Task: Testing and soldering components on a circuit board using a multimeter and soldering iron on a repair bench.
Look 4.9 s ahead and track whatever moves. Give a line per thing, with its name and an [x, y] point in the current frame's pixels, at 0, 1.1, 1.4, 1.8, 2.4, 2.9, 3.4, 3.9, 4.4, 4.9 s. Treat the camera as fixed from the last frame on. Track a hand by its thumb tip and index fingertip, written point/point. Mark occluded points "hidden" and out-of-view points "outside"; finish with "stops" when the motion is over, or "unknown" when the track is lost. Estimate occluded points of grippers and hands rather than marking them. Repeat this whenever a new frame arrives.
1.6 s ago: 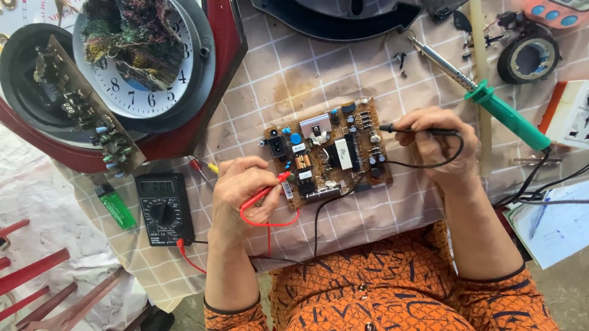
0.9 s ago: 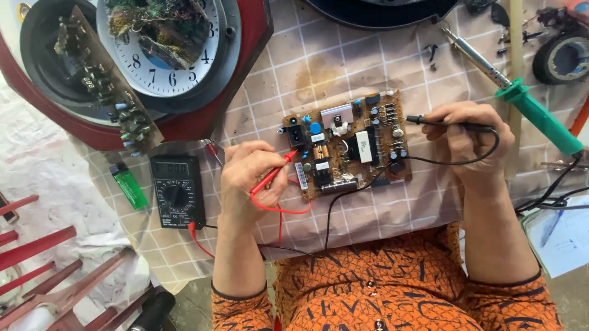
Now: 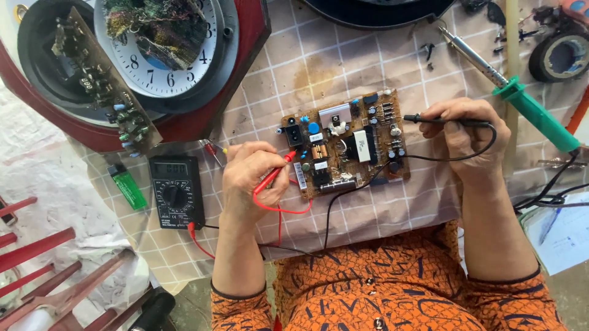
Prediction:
red multimeter probe: [272, 175] [269, 178] [275, 180] [274, 179] [276, 180] [285, 179] [294, 180] [294, 177] stops
black multimeter probe: [440, 120] [459, 122] [471, 127] [478, 137] [469, 148] [472, 154] [406, 150] [425, 202] [399, 204] [418, 180]
left hand: [285, 161]/[285, 168] [282, 167]/[284, 167] [286, 165]/[288, 168] [289, 165]/[286, 166] [290, 167]/[288, 167] [297, 170]/[296, 169] [309, 167]/[306, 168] [307, 164]/[307, 166] [309, 161]/[305, 164] [313, 163]/[309, 162]
right hand: [449, 121]/[447, 117] [445, 121]/[443, 118] [467, 129]/[460, 123] [467, 138]/[452, 128] [456, 141]/[449, 141] [459, 141]/[455, 145] [411, 152]/[390, 152] [428, 164]/[420, 151] [407, 211]/[398, 210] [389, 165]/[390, 156]

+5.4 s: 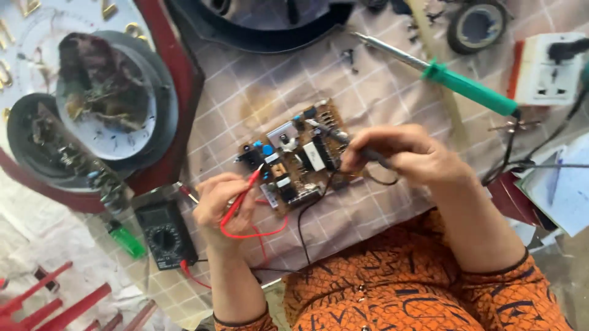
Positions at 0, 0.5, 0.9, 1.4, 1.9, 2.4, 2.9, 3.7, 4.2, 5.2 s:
red multimeter probe: [240, 198] [237, 199] [244, 203] [249, 199] [232, 204] [232, 202] [229, 202] [223, 204] [230, 200] [241, 199]
black multimeter probe: [364, 151] [366, 129] [378, 141] [381, 140] [367, 136] [366, 139] [379, 135] [368, 134] [362, 136] [378, 135]
right hand: [384, 166]/[350, 146] [365, 133]/[359, 133] [366, 134]/[360, 140] [367, 137]/[359, 137] [364, 134]/[358, 139] [359, 134]/[354, 141] [381, 132]/[376, 139] [369, 130]/[366, 138] [362, 133]/[357, 140] [355, 133]/[362, 138]

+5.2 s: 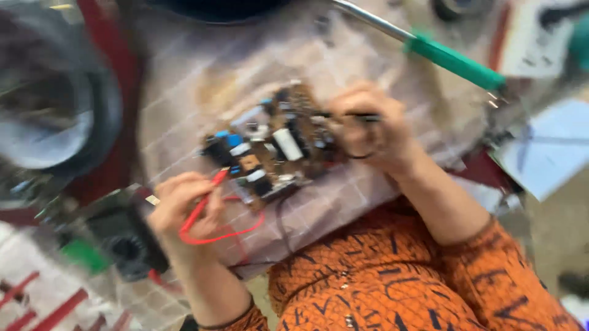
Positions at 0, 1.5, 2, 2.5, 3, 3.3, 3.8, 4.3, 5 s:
red multimeter probe: [202, 202] [196, 202] [195, 206] [228, 270] [175, 279] [166, 247] stops
black multimeter probe: [354, 117] [345, 113] [349, 113] [238, 247] [184, 245] [205, 250] stops
soldering iron with green handle: [421, 45] [421, 45] [421, 45] [421, 45] [421, 45] [421, 45] [413, 43] [341, 195] [420, 117]
left hand: [224, 190]/[218, 189] [215, 187]/[210, 189] [210, 190]/[207, 193] [267, 280]/[237, 236] [181, 259]/[174, 248] [160, 249]/[135, 223] [222, 249]/[211, 240] [257, 226]/[275, 202] [280, 215]/[248, 190]
right hand: [328, 116]/[337, 121] [347, 101]/[342, 115] [355, 104]/[349, 116] [234, 271]/[217, 244] [234, 253]/[184, 259] [230, 240]/[196, 234] [427, 42]/[411, 21] [351, 193]/[324, 197] [410, 116]/[406, 104]

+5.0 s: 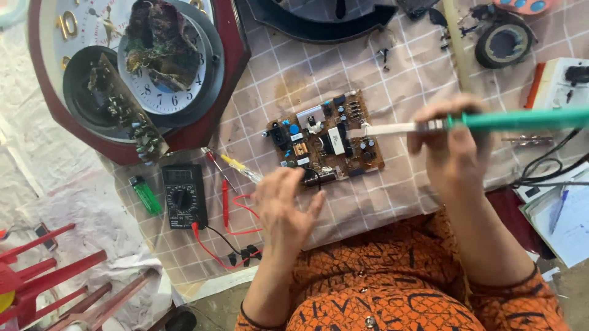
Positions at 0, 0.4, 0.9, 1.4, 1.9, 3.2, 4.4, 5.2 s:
soldering iron with green handle: [457, 123] [452, 106] [459, 102] [448, 100] [465, 85] [462, 81] [470, 81] [481, 86]
left hand: [323, 194]/[299, 170] [312, 190]/[294, 175] [267, 189]/[265, 159] [305, 191]/[281, 164] [315, 180]/[273, 128] [308, 170]/[271, 127] stops
right hand: [449, 123]/[448, 112] [438, 101]/[443, 97] [451, 96]/[457, 93] [441, 95]/[446, 92] [457, 80]/[464, 77] [456, 73]/[461, 73] [464, 76]/[468, 76] [477, 76]/[480, 77]

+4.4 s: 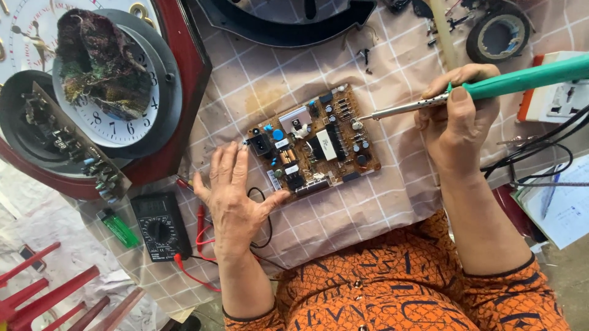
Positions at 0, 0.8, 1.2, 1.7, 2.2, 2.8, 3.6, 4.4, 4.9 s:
soldering iron with green handle: [462, 93] [474, 95] [470, 98] [465, 101] [476, 96] [473, 105] [474, 107] [453, 103] [452, 99]
left hand: [290, 192]/[245, 149] [291, 192]/[245, 149] [290, 192]/[245, 149] [291, 192]/[245, 148] [290, 194]/[249, 148] [290, 194]/[248, 150] [292, 197]/[248, 151] [290, 194]/[247, 149] [292, 202]/[252, 160]
right hand: [454, 88]/[459, 84] [469, 85]/[472, 84] [463, 91]/[468, 86] [458, 95]/[463, 89] [455, 96]/[469, 87] [461, 97]/[463, 93] [469, 97]/[469, 94] [450, 96]/[450, 91] [448, 94]/[450, 88]

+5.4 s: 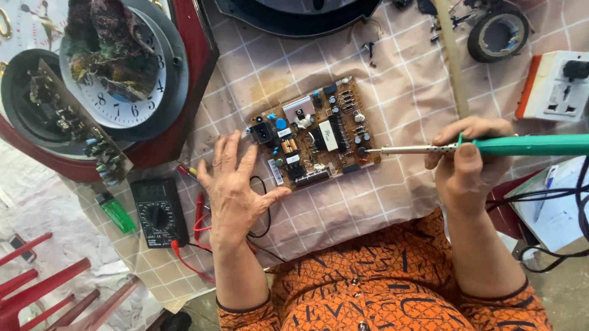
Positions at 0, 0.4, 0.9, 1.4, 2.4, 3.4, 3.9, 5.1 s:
soldering iron with green handle: [467, 147] [462, 139] stops
right hand: [462, 142]/[471, 137] [459, 132]/[463, 129] [458, 129]/[461, 126] [459, 133]/[463, 128] [459, 137]/[461, 130] [456, 138]/[461, 132] [458, 135]/[460, 130] [459, 132]/[459, 127]

